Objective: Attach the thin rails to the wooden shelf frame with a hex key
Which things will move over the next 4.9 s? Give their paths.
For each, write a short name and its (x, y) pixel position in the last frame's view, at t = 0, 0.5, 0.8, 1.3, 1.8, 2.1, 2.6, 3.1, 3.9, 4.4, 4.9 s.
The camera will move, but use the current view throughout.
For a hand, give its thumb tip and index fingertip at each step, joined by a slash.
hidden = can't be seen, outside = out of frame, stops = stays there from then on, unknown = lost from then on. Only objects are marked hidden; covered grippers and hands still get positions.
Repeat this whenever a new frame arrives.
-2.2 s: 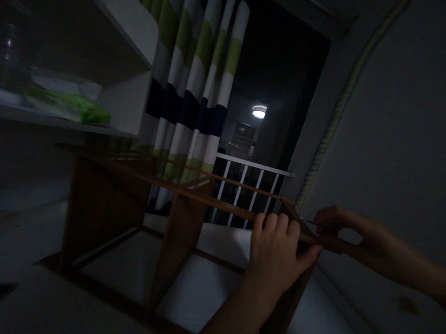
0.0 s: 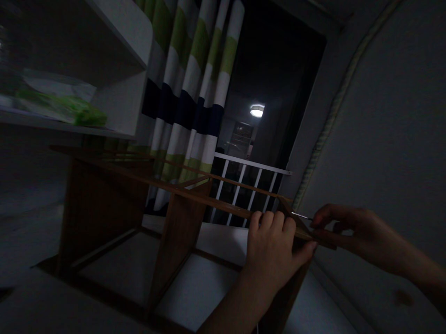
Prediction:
L-shaped metal hex key: (304, 217) (321, 230) (339, 236) (339, 235) (330, 233) (325, 232) (317, 230) (317, 229) (318, 225) (333, 231) (306, 218)
right hand: (314, 233)/(314, 229) (318, 237)/(311, 230) (318, 235)/(311, 228) (330, 223)/(317, 217) (314, 236)/(326, 246) (316, 233)/(325, 245) (316, 229)/(320, 235) (315, 231)/(317, 237) (318, 226)/(310, 221) (326, 227)/(314, 229) (308, 222)/(312, 227)

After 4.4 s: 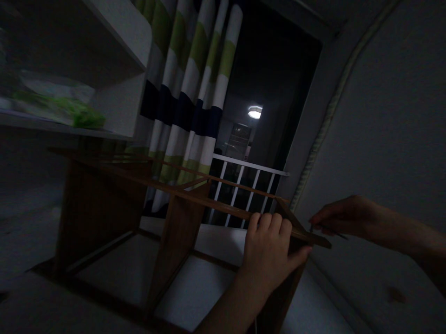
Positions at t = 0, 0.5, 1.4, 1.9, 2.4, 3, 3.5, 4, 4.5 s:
L-shaped metal hex key: (328, 230) (302, 218) (315, 226) (331, 234) (310, 229) (305, 219) (328, 231) (309, 229) (313, 225)
right hand: (321, 227)/(310, 229) (305, 222)/(308, 227) (308, 215)/(312, 229) (331, 230)/(339, 252) (317, 206)/(300, 236) (309, 200)/(302, 220) (331, 216)/(338, 243) (328, 216)/(301, 236) (322, 212)/(311, 224)

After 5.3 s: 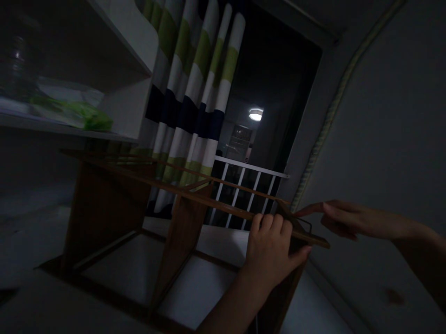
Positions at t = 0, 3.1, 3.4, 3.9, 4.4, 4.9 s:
left hand: (311, 249)/(288, 232) (309, 251)/(290, 225) (311, 253)/(293, 233) (312, 255)/(289, 220) (325, 260)/(284, 230) (317, 249)/(285, 234)
right hand: (318, 206)/(299, 217) (318, 257)/(308, 240) (304, 264)/(301, 244) (298, 261)/(295, 244) (304, 255)/(299, 238) (300, 258)/(311, 225)

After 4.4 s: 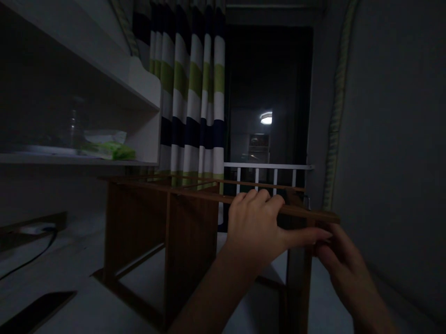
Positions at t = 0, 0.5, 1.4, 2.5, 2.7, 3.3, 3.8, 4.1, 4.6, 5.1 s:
L-shaped metal hex key: (305, 198) (307, 198) (306, 197) (310, 204) (311, 201) (322, 197) (324, 202) (307, 201) (295, 199) (288, 196)
left hand: (331, 240)/(280, 212) (322, 229)/(281, 217) (321, 227)/(299, 200) (328, 233)/(305, 194) (328, 232)/(300, 202) (319, 225)/(293, 212) (318, 224)/(293, 212) (320, 225)/(295, 210) (311, 221)/(292, 207) (287, 216)/(289, 211)
right hand: (311, 242)/(306, 222) (303, 244)/(317, 202) (302, 241)/(306, 205) (369, 240)/(302, 199) (371, 238)/(303, 199) (426, 256)/(332, 200) (351, 238)/(344, 206) (309, 240)/(312, 202) (294, 257)/(303, 204) (283, 256)/(298, 204)

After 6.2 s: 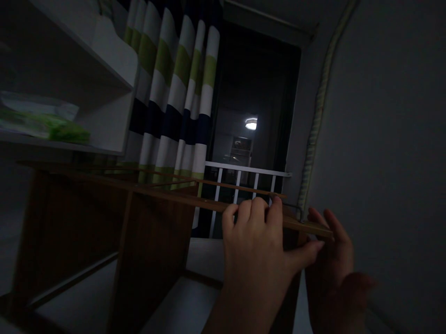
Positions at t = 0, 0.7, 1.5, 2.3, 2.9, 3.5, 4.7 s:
L-shaped metal hex key: (291, 206) (296, 208) (299, 208) (324, 213) (328, 218) (323, 219) (310, 214)
left hand: (321, 240)/(281, 202) (314, 237)/(284, 212) (316, 240)/(290, 207) (324, 263)/(287, 201) (305, 243)/(290, 185) (281, 234)/(295, 190) (265, 253)/(313, 218)
right hand: (373, 279)/(325, 216) (324, 255)/(291, 211) (322, 248)/(290, 210) (389, 285)/(333, 217) (375, 320)/(346, 216) (286, 253)/(332, 219) (291, 257)/(306, 222)

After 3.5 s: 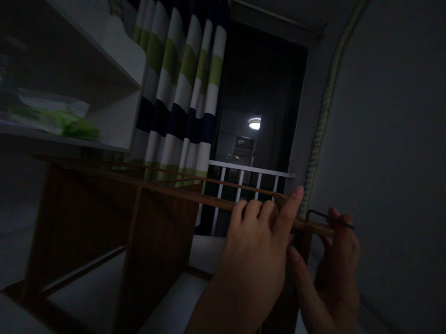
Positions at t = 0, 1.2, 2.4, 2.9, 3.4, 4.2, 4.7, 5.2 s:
L-shaped metal hex key: (329, 218) (317, 213) (311, 215) (308, 213) (303, 211) (306, 210) (303, 210) (298, 209)
left hand: (287, 232)/(301, 189) (270, 249)/(320, 216) (275, 251)/(324, 223) (277, 252)/(312, 219) (273, 239)/(310, 215) (302, 216)/(291, 209) (295, 212)/(292, 212) (283, 207)/(288, 207)
right hand: (291, 251)/(338, 218) (296, 254)/(312, 220) (297, 256)/(303, 223) (296, 257)/(305, 222) (296, 255)/(305, 220) (290, 255)/(334, 217) (292, 256)/(332, 217) (294, 253)/(329, 217)

